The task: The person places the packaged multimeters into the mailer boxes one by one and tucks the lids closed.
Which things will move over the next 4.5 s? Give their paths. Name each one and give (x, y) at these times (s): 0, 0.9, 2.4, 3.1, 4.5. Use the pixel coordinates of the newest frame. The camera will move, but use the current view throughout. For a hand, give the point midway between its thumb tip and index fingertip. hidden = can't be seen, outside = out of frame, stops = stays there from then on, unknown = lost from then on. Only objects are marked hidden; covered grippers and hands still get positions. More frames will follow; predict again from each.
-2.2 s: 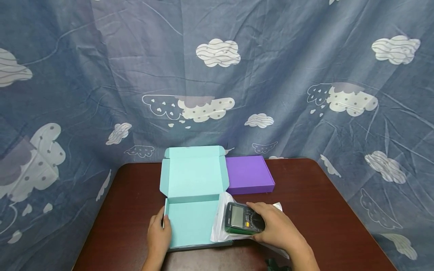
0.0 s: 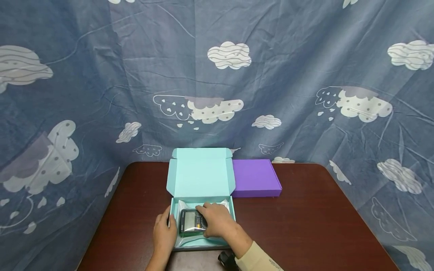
mint green mailer box: (201, 198) (201, 198) (202, 220) (202, 227) (202, 231)
left hand: (178, 212) (171, 187) (169, 204) (178, 222) (176, 252)
right hand: (209, 224) (235, 184) (253, 199) (242, 223) (244, 243)

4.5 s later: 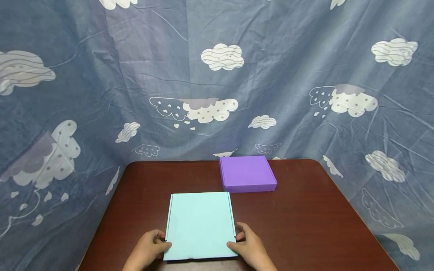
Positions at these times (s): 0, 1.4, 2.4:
mint green mailer box: (201, 225) (195, 215) hidden
left hand: (176, 245) (175, 233) unknown
right hand: (241, 235) (229, 225) unknown

